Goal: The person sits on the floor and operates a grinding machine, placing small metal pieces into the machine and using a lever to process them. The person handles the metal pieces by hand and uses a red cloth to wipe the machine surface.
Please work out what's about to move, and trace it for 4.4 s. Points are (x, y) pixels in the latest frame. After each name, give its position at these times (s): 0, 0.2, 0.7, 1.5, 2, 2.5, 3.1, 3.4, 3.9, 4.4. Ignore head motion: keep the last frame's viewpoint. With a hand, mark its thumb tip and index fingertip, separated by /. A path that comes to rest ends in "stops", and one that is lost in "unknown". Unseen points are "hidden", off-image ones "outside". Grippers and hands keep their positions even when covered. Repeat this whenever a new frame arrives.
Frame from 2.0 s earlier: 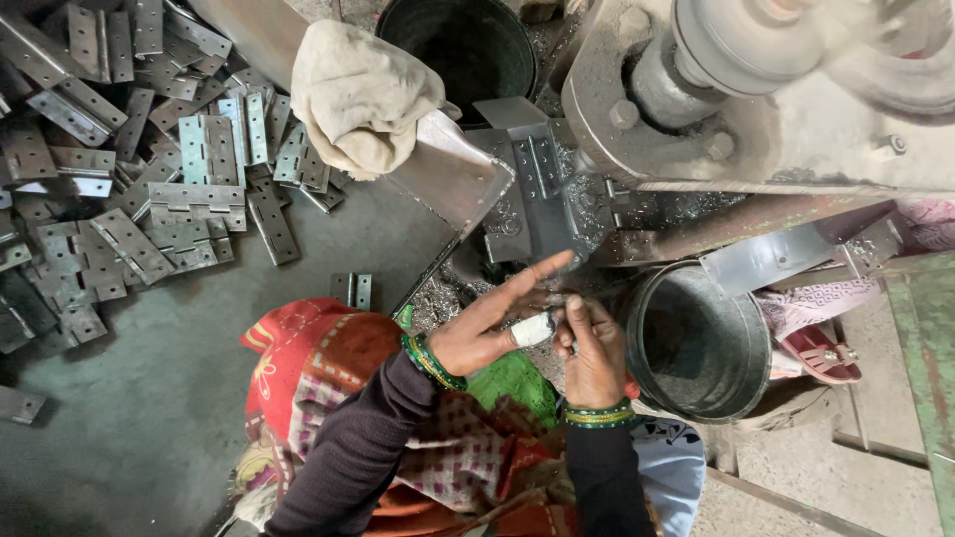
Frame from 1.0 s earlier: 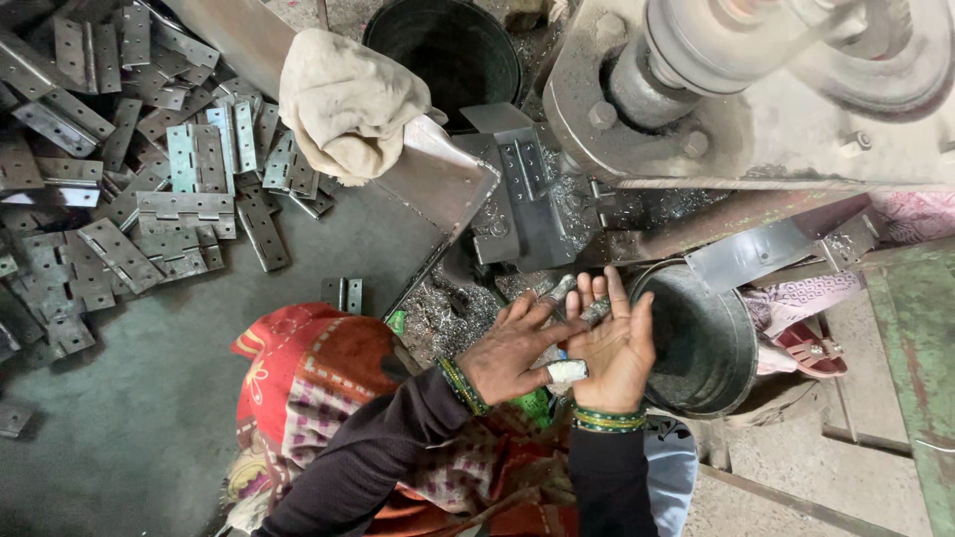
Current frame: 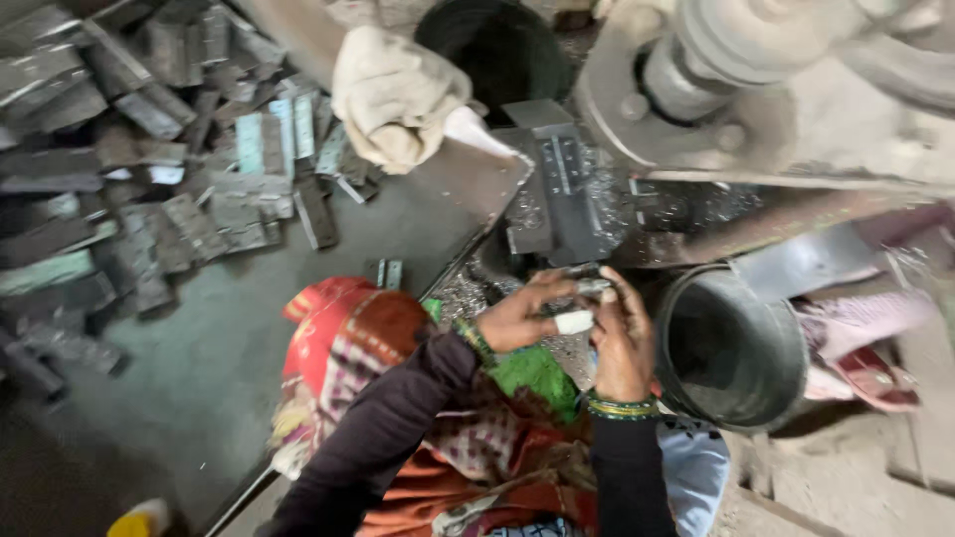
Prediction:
steel hinge with holes: (384, 274) (384, 274) (403, 257) (431, 233) (433, 223) (433, 230) (447, 232) (512, 265) (533, 232) (561, 223)
left hand: (569, 329)/(583, 289) (496, 271)/(494, 249) (385, 238)/(373, 232) (421, 211)/(389, 214) (427, 212)/(399, 193) (431, 221)/(408, 197) (446, 223)/(427, 200) (501, 268)/(500, 238) (545, 279)/(530, 232) (580, 253)/(560, 215)
right hand: (610, 294)/(604, 271) (617, 317)/(619, 294) (610, 378)/(611, 363) (611, 379)/(604, 367) (612, 381)/(605, 371) (611, 381)/(603, 371) (610, 381)/(603, 371) (610, 381)/(603, 373) (613, 383)/(609, 371) (612, 349)/(638, 319)

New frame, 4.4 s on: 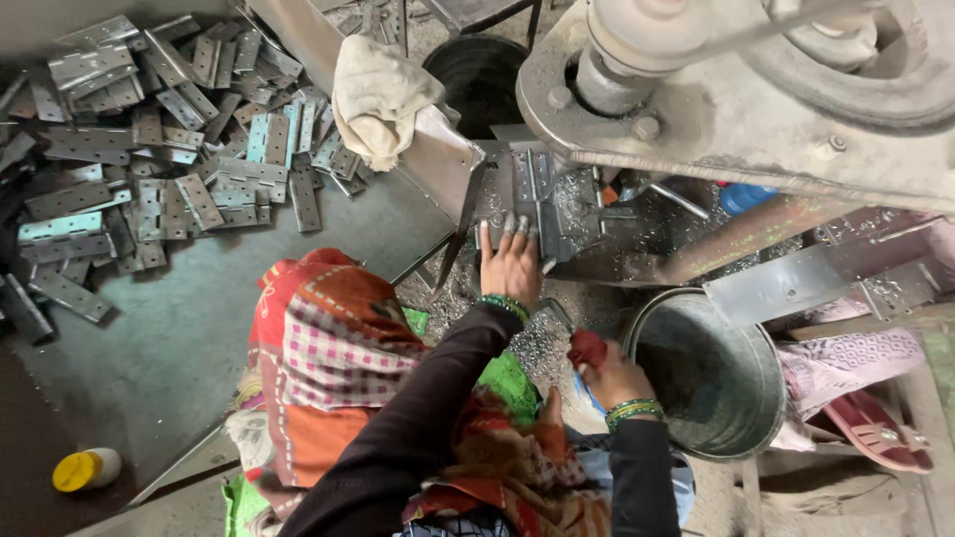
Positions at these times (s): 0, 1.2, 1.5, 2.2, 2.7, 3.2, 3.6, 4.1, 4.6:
metal lever with red cloth-wrapped handle: (585, 346) (591, 330) (576, 351) (581, 346) (576, 351) (585, 342) (589, 332) (580, 351) (567, 356)
steel hinge with holes: (525, 227) (528, 222) (533, 219) (528, 206) (532, 202) (531, 191) (531, 193) (530, 191) (525, 205)
steel hinge with holes: (531, 175) (531, 175) (531, 175) (527, 153) (528, 149) (526, 141) hidden hidden hidden
left hand: (546, 261)/(531, 224) (530, 258)/(527, 225) (530, 253)/(530, 219) (527, 237)/(528, 210) (528, 234)/(530, 208) (524, 222)/(530, 189) (522, 218)/(527, 191) (517, 211)/(526, 184) (536, 198)/(531, 164)
right hand: (580, 363)/(609, 337) (583, 353)/(614, 331) (570, 366)/(600, 342) (575, 367)/(603, 336) (570, 370)/(601, 344) (581, 367)/(608, 337) (587, 359)/(611, 333) (589, 362)/(605, 331) (570, 366)/(582, 360)

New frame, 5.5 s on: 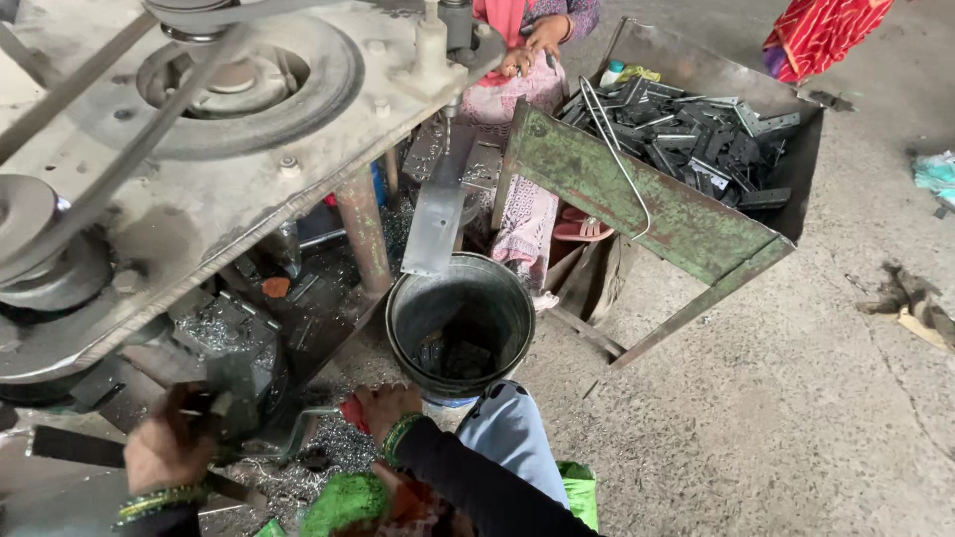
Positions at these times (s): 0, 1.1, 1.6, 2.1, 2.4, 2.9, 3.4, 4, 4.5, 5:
metal lever with red cloth-wrapped handle: (352, 410) (365, 405) (367, 407) (359, 394) (364, 396) (370, 408) (374, 409) (372, 406) (373, 409) (364, 394)
steel hinge with holes: (201, 406) (208, 373) (210, 374) (212, 370) (212, 368) (211, 372) (201, 374) (200, 362) (198, 364) (182, 358)
left hand: (225, 406)/(213, 404) (248, 382)/(196, 372) (240, 395)/(204, 372) (244, 395)/(214, 376) (242, 391)/(214, 378) (239, 397)/(214, 380) (231, 403)/(200, 379) (223, 389)/(200, 367) (225, 388)/(202, 372) (193, 376)/(178, 357)

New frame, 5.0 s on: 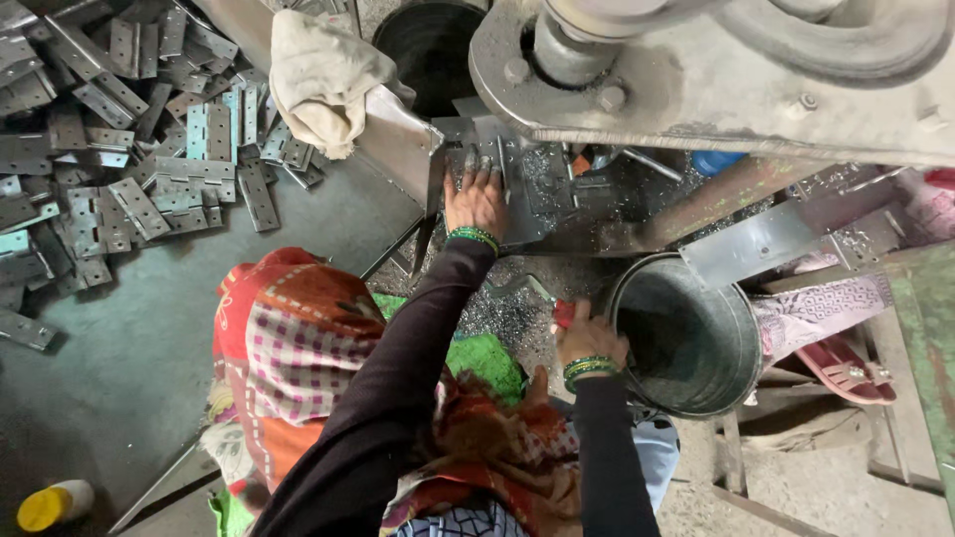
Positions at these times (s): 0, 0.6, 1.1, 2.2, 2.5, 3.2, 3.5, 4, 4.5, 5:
metal lever with red cloth-wrapped handle: (563, 313) (563, 315) (564, 306) (552, 325) (553, 327) (554, 329) (554, 328) (554, 329) (553, 332) (562, 316)
steel hinge with holes: (257, 198) (257, 198) (257, 198) (257, 198) (239, 189) (294, 200) (316, 205) (351, 212) (427, 212) (501, 212)
left hand: (492, 186)/(494, 161) (492, 197)/(494, 167) (496, 181)/(495, 153) (400, 212)/(402, 202) (247, 171)/(235, 172) (352, 203)/(322, 181) (340, 190)/(331, 187) (340, 206)/(332, 200) (495, 202)/(476, 175) (494, 245)/(501, 202)
right hand: (559, 332)/(580, 312) (558, 333)/(580, 313) (565, 333)/(586, 306) (552, 345)/(574, 311) (552, 346)/(574, 313) (558, 351)/(577, 319) (559, 353)/(578, 321) (559, 354)/(577, 324) (560, 357)/(578, 326) (562, 339)/(589, 312)

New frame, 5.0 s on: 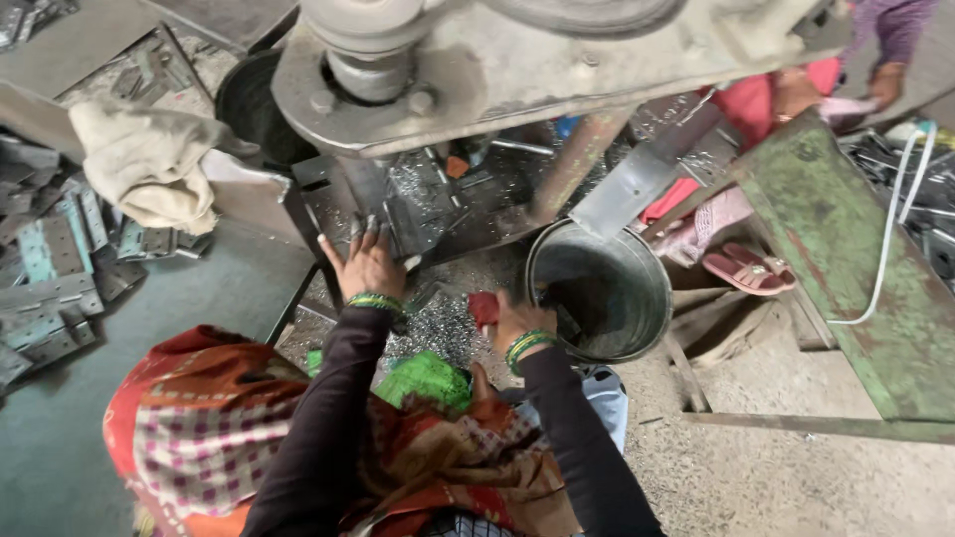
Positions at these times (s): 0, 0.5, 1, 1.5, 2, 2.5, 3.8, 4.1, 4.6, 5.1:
metal lever with red cloth-wrapped handle: (482, 309) (485, 316) (482, 301) (480, 293) (481, 287) (483, 295) (485, 297) (481, 319) stops
steel hinge with holes: (391, 231) (391, 207) (385, 213) (390, 215) (393, 215) (391, 217) (375, 190) (374, 190) (375, 188) (364, 176)
left hand: (396, 264)/(389, 222) (385, 244)/(379, 210) (404, 240)/(393, 209) (414, 240)/(381, 214) (410, 246)/(386, 220) (405, 250)/(382, 218) (380, 221)/(371, 188) (381, 217)/(371, 191) (378, 218)/(371, 185) (371, 195)/(366, 174)
right hand: (488, 329)/(505, 296) (481, 335)/(497, 305) (481, 322)/(499, 291) (479, 317)/(500, 293) (483, 305)/(501, 280) (482, 315)/(500, 290) (487, 317)/(502, 289) (476, 337)/(495, 305) stops

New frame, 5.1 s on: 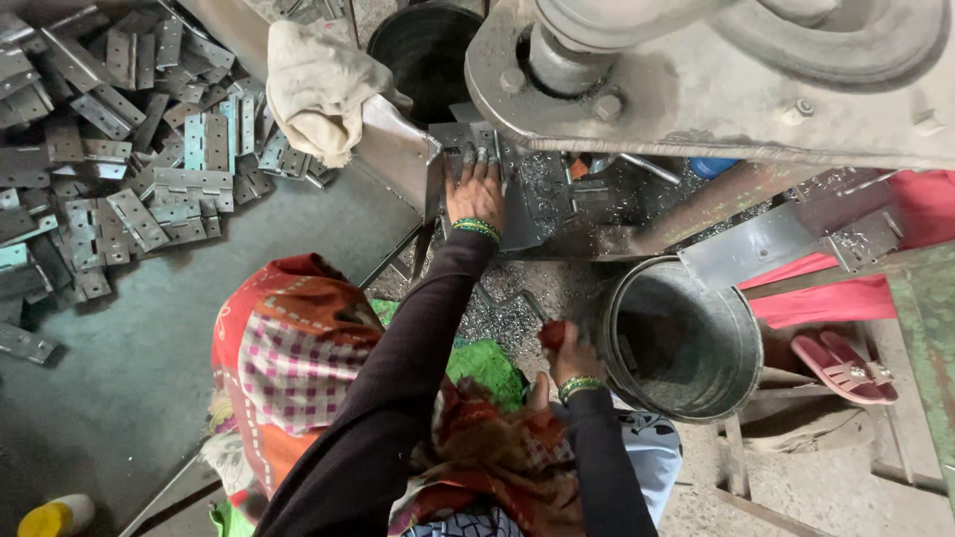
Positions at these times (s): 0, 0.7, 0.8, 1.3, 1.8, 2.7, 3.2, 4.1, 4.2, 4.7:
metal lever with red cloth-wrapped handle: (552, 334) (557, 324) (555, 324) (555, 326) (564, 315) (560, 322) (557, 326) (567, 308) (562, 323) (566, 302)
steel hinge with holes: (491, 157) (514, 237) (515, 248) (512, 214) (503, 198) (504, 200) (502, 202) (502, 187) stops
left hand: (491, 177)/(492, 154) (498, 265)/(498, 235) (499, 245)/(515, 230) (537, 256)/(528, 231) (516, 221)/(496, 187) (495, 244)/(499, 203) (499, 238)/(496, 212) (496, 215)/(498, 196) (496, 209)/(497, 191) (499, 216)/(501, 199)
right hand: (547, 346)/(571, 319) (544, 342)/(576, 318) (542, 341)/(574, 319) (544, 344)/(573, 317) (553, 333)/(584, 316) (549, 336)/(579, 315) (544, 338)/(576, 315) (560, 326)/(588, 307) (548, 335)/(578, 315) (559, 321)/(588, 303)

